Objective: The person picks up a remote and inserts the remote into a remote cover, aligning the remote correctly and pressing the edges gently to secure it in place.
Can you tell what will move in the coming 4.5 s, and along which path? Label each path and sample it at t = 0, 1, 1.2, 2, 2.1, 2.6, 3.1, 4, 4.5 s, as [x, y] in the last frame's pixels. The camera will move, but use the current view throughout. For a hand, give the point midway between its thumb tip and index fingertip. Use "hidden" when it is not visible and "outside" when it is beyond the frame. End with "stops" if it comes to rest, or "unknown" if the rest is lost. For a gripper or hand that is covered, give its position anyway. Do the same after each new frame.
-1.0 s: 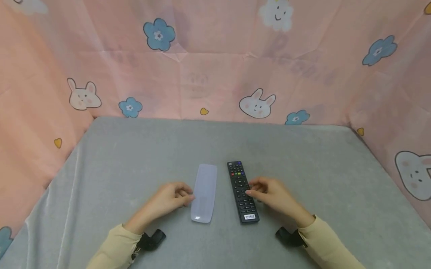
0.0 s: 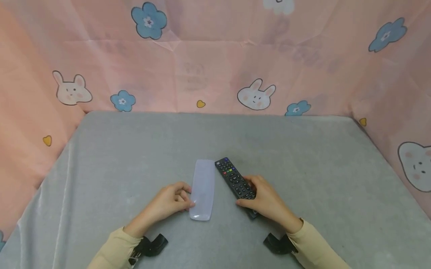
black remote control: [238, 187] [237, 182] [241, 178] [245, 178] stops
translucent lilac remote cover: [203, 189] [202, 189] [202, 189] [201, 188] [200, 187] [200, 187] [203, 183] [187, 174] [184, 176]
left hand: [200, 197] [199, 195] [200, 195] [198, 193] [196, 191] [202, 190] [203, 191] [196, 186] [195, 179]
right hand: [246, 188] [247, 182] [249, 178] stops

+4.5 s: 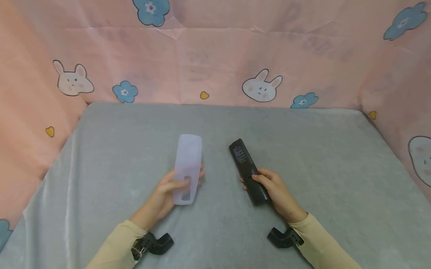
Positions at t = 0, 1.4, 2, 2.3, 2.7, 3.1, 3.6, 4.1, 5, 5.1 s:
black remote control: [249, 172] [249, 173] [248, 176] [247, 177] [242, 182] [238, 187] [234, 192] stops
translucent lilac remote cover: [188, 170] [203, 162] [206, 164] [205, 163] [204, 161] [202, 159] [193, 153] stops
left hand: [199, 173] [209, 150] [214, 155] [212, 154] [211, 152] [208, 152] [200, 147] stops
right hand: [255, 172] [253, 172] [252, 176] [251, 176] [245, 182] [241, 187] [238, 194] stops

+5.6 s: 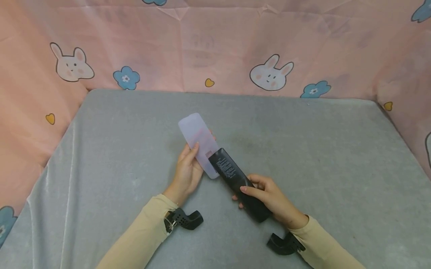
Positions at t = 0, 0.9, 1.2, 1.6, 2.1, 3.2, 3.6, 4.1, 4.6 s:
black remote control: [239, 185] [237, 194] [239, 195] [239, 196] [237, 194] [238, 190] [239, 187] [239, 186] [235, 186]
translucent lilac remote cover: [200, 145] [206, 150] [212, 157] [208, 155] [206, 152] [204, 149] [214, 145] [220, 149] [219, 151]
left hand: [207, 137] [215, 140] [223, 149] [220, 145] [216, 141] [207, 139] [223, 149] [231, 154] [230, 157]
right hand: [243, 187] [241, 197] [244, 197] [243, 199] [241, 197] [240, 190] [242, 188] [242, 186] [239, 188]

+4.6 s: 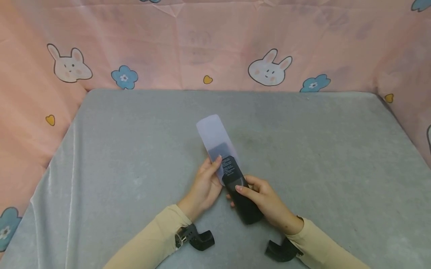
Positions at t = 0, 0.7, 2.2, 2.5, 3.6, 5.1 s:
black remote control: [235, 183] [238, 183] [231, 201] [237, 199] [237, 201] [240, 191]
translucent lilac remote cover: [218, 149] [223, 151] [235, 158] [233, 156] [235, 159] [228, 156]
left hand: [229, 154] [233, 157] [238, 164] [238, 163] [242, 165] [238, 162]
right hand: [238, 185] [241, 183] [256, 176] [256, 173] [256, 174] [255, 178]

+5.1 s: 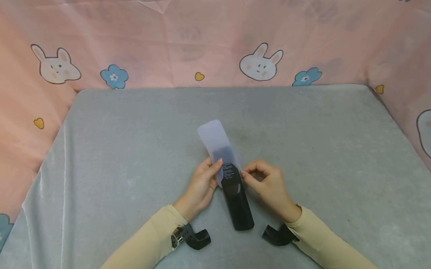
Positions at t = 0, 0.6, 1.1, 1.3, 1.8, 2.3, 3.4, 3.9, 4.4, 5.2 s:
black remote control: [233, 188] [224, 170] [225, 170] [224, 169] [225, 168] [225, 165] [219, 157] [220, 156] [221, 156] [217, 157]
translucent lilac remote cover: [220, 153] [202, 140] [210, 139] [210, 140] [213, 142] [215, 144] [211, 139] [214, 142] [215, 143] [211, 144]
left hand: [231, 158] [213, 145] [219, 148] [220, 148] [222, 150] [224, 152] [220, 149] [223, 150] [224, 150] [217, 147]
right hand: [248, 174] [237, 182] [235, 181] [234, 181] [235, 180] [237, 175] [237, 178] [238, 176] [237, 177] [233, 183]

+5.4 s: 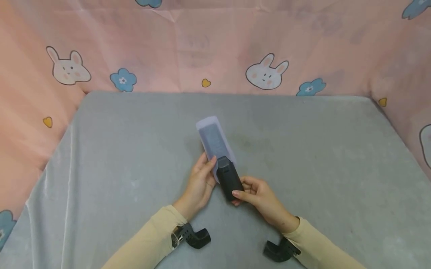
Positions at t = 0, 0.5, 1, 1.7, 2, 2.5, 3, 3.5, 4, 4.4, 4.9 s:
black remote control: [222, 162] [223, 161] [223, 159] [225, 158] [225, 158] [221, 161] [222, 164] [225, 165] [230, 171] [233, 173] [234, 173]
translucent lilac remote cover: [216, 149] [217, 149] [218, 151] [221, 151] [223, 151] [216, 153] [218, 158] [220, 159] [225, 163] [229, 164] [229, 164]
left hand: [223, 152] [226, 155] [229, 158] [232, 160] [234, 163] [227, 157] [225, 156] [228, 158] [231, 161] [235, 166] [234, 165]
right hand: [237, 188] [237, 186] [240, 185] [241, 183] [242, 183] [241, 185] [250, 180] stops

